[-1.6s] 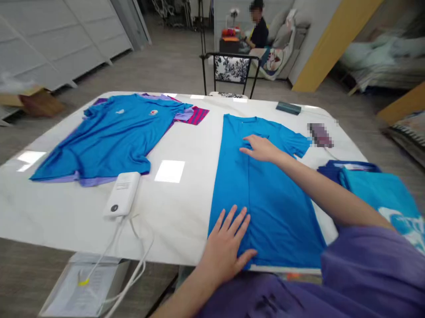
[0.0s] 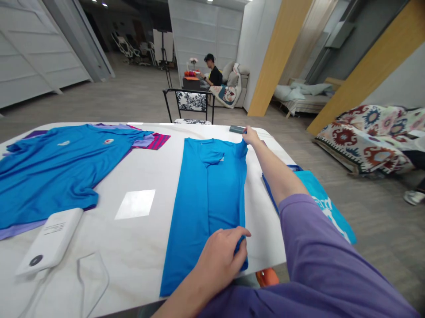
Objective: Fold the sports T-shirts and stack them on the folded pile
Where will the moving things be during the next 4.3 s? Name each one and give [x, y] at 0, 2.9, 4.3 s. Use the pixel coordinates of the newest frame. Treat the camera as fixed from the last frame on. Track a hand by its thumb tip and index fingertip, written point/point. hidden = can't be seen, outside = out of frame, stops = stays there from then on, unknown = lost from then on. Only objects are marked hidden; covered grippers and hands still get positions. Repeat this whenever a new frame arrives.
plain blue T-shirt: [211, 194] [204, 200] [196, 296]
right hand: [244, 137]/[243, 132] [214, 145]/[214, 144] outside

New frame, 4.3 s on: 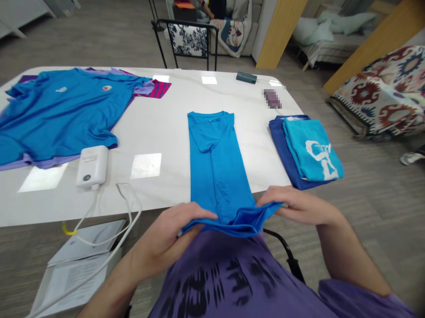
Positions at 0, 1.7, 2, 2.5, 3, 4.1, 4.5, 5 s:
plain blue T-shirt: [219, 172] outside [345, 140] [316, 154] [315, 147] stops
blue T-shirt with chest logos: [60, 115] [60, 115] [60, 115] [60, 115] [60, 115] [59, 112] [72, 123] [120, 134]
right hand: [268, 209]/[255, 207] outside [374, 99]/[384, 90] [302, 144]/[307, 131] [222, 122]/[221, 112] [131, 70]/[133, 71] [139, 93]/[139, 85] [178, 90]/[176, 90]

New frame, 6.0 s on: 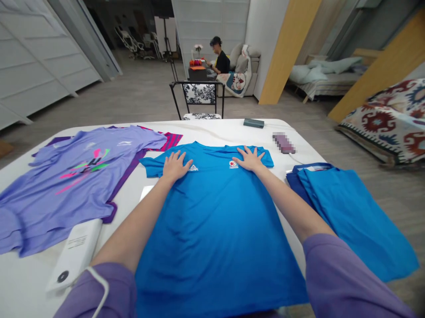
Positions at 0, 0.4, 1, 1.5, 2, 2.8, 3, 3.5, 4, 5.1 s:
blue T-shirt with chest logos: [216, 225] [215, 216] [219, 197] [218, 195] [223, 211] [224, 220] [224, 222] [229, 214] [227, 221] [230, 212]
left hand: [192, 160]/[186, 153] [193, 152]/[184, 144] [204, 206]/[193, 188] [197, 250]/[183, 224] [201, 283]/[181, 249] [198, 213]/[188, 193] [199, 213]/[188, 192] [175, 173]/[170, 165] [191, 161]/[185, 154] outside
right hand: [233, 158]/[238, 149] [238, 144]/[249, 134] [259, 230]/[261, 204] [262, 231]/[264, 205] [271, 257]/[272, 224] [234, 156]/[238, 150] [233, 152]/[237, 145] [255, 161]/[264, 154] [240, 160]/[244, 149] [155, 187]/[161, 183]

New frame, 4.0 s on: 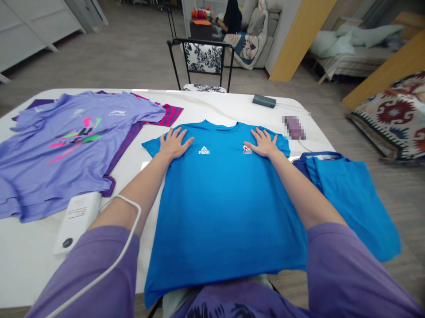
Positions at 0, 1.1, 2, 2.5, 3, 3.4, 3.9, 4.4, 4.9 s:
blue T-shirt with chest logos: [226, 201] [219, 211] [222, 214] [250, 204] [238, 199] [233, 190] [238, 187] [238, 188] [234, 185]
left hand: [193, 139]/[186, 131] [151, 288]/[142, 290] outside [242, 281]/[245, 265] [230, 243]/[225, 213] [227, 227]/[221, 197] [296, 271]/[292, 243] [305, 257]/[299, 246] [271, 255]/[276, 251]
right hand: [245, 143]/[251, 131] [154, 165]/[161, 160] [199, 112]/[204, 117] [250, 141]/[252, 136] [204, 137]/[207, 124] [203, 124]/[206, 114] [277, 136]/[284, 135] [276, 131]/[279, 125] [257, 108]/[256, 104]

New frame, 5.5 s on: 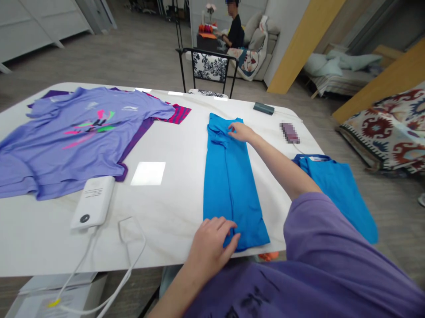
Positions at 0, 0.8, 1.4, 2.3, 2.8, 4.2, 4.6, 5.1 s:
blue T-shirt with chest logos: [230, 181] [225, 193] [226, 191] [230, 178] [230, 185] [229, 184] [242, 166] outside
left hand: [236, 234]/[236, 231] [232, 145]/[216, 134] [243, 163]/[237, 145] [235, 245]/[232, 217] [211, 265]/[225, 251] [220, 158]/[214, 154] [253, 138]/[238, 121] unknown
right hand: [230, 133]/[228, 130] [245, 122]/[242, 119] [240, 120]/[242, 121] [255, 247]/[251, 221] [261, 256]/[252, 243] [246, 158]/[249, 156] [289, 144]/[290, 139] unknown

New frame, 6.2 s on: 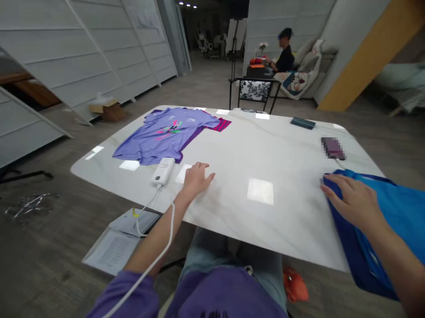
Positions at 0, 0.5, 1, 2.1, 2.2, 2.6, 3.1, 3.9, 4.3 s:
lavender printed T-shirt: [163, 135] [151, 128] [156, 129] [245, 182] [252, 182] [260, 191] [251, 186] [255, 177] [257, 175]
left hand: [213, 173]/[211, 167] [177, 157]/[176, 155] [173, 148]/[174, 149] [300, 234]/[296, 219] [290, 209]/[286, 197] [240, 146]/[236, 140] [240, 139]/[237, 133] [252, 134]/[246, 128] [252, 133]/[247, 126]

